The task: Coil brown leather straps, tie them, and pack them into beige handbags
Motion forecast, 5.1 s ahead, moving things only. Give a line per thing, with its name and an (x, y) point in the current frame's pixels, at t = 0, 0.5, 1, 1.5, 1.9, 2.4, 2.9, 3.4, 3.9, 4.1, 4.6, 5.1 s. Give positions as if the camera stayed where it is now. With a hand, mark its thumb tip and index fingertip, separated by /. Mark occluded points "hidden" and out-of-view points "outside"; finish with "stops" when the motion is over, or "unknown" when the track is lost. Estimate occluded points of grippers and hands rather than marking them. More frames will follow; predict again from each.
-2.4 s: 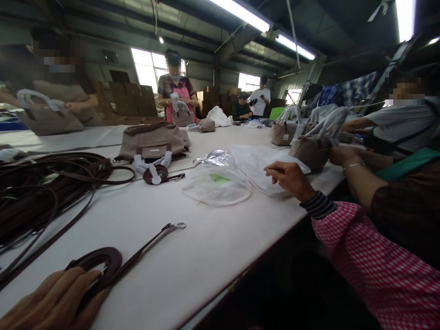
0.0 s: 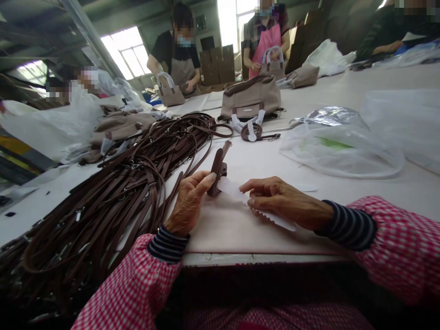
coiled brown leather strap: (218, 172) (236, 190) (240, 198) (236, 192) (235, 192) (234, 191) (234, 190) (233, 189) (231, 187) stops
white serrated tie: (251, 202) (251, 208) (226, 184) (233, 190) (235, 190) (236, 192) (266, 206) (259, 191) (242, 186) (235, 187) (237, 193) (238, 191)
left hand: (215, 175)/(219, 182) (236, 201)/(234, 202) (240, 206)/(237, 203) (238, 206)/(238, 204) (235, 206)/(233, 205) (235, 206)/(234, 195) (237, 202)/(236, 195) (236, 201)/(234, 196) (235, 198)/(232, 195) (237, 198)/(235, 190) stops
right hand: (250, 207)/(237, 197) (250, 201)/(248, 200) (233, 182)/(227, 183) (239, 187)/(239, 190) (240, 186)/(241, 187) (239, 188)/(241, 190) (287, 214)/(284, 210) (274, 199)/(273, 208) (241, 178)/(248, 180) (234, 186)/(236, 187) (228, 191)/(239, 186) (229, 189)/(235, 185)

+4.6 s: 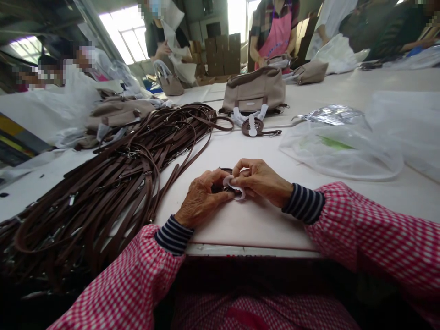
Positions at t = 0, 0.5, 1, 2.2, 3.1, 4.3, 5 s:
white serrated tie: (234, 186) (234, 185) (234, 184) (234, 190) (231, 180) stops
left hand: (233, 193)/(234, 182) (233, 193)/(234, 181) (231, 193)/(233, 186) (224, 188)/(226, 186) (221, 190)/(227, 191) (212, 182)/(221, 186) (223, 183)/(227, 179)
right hand: (225, 184)/(236, 179) (225, 182)/(232, 178) (229, 184)/(229, 181) (231, 180)/(226, 183) (228, 168)/(232, 170) (227, 172)/(238, 177) (227, 170)/(238, 176)

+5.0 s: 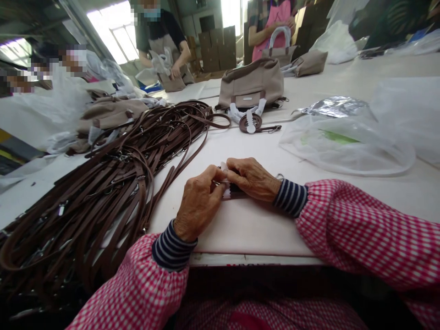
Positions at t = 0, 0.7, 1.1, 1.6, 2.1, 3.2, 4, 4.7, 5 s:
coiled brown leather strap: (231, 186) (225, 181) (221, 181) (222, 181) (226, 182) (223, 183) (223, 184) (224, 181) (227, 180)
white serrated tie: (225, 181) (226, 177) (224, 186) (223, 183) (231, 179) (225, 181) (226, 181) (234, 179) (236, 182)
left hand: (221, 185)/(225, 181) (226, 191)/(231, 192) (228, 196)/(233, 195) (227, 195)/(234, 192) (227, 195)/(231, 192) (224, 198)/(218, 182) (230, 194)/(231, 191) (234, 197)/(236, 190) (147, 193)/(145, 199)
right hand: (224, 171)/(236, 177) (226, 169)/(236, 175) (220, 149)/(226, 155) (211, 186)/(216, 186) (224, 170)/(229, 178) (229, 200)/(231, 188) (220, 178)/(224, 185) (227, 192)/(227, 191) (231, 185)/(228, 183)

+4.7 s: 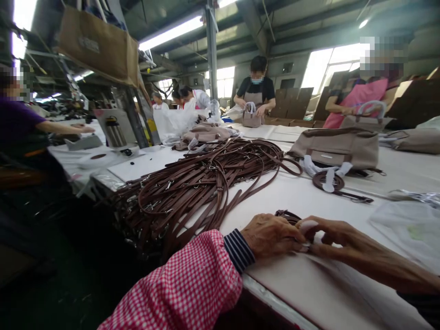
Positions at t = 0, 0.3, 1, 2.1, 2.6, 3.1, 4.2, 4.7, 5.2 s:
coiled brown leather strap: (294, 227) (295, 227) (324, 181) stops
white serrated tie: (308, 231) (306, 235) (323, 180) stops
long brown leather strap: hidden hidden (214, 225) hidden hidden (306, 283) hidden hidden (294, 246)
bunch of brown leather straps: (244, 192) (244, 192) (233, 192) (245, 172) (275, 165) (263, 188) (252, 152) (275, 161) (289, 179)
left hand: (305, 250)/(307, 244) (234, 204)/(229, 208) (215, 223)/(211, 222) (251, 154)/(248, 149) (269, 148)/(262, 145) (260, 162)/(255, 166) (264, 121)/(265, 121) (271, 151)/(266, 147) (338, 190)/(330, 186)
right hand: (306, 242)/(299, 240) (303, 236)/(298, 232) (237, 206)/(231, 206) unknown

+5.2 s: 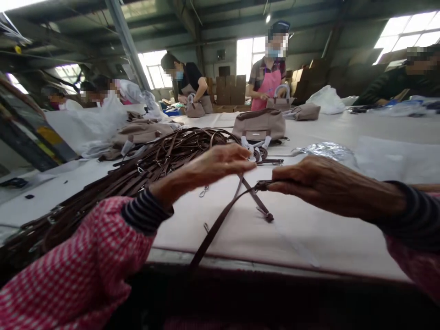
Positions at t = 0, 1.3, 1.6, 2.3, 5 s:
long brown leather strap: (223, 215) outside outside outside outside
left hand: (246, 161)/(245, 159) outside outside outside unknown

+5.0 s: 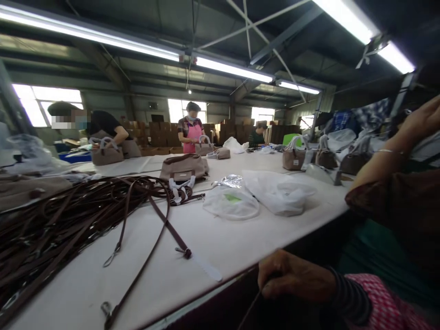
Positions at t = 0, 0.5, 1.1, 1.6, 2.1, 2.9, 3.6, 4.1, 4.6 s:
long brown leather strap: (252, 307) (255, 325) outside (162, 306) outside (177, 306) (139, 324) outside outside
right hand: (265, 304)/(264, 304) (266, 315)/(276, 327) outside outside (226, 313)/(231, 311) outside outside outside (215, 329)/outside

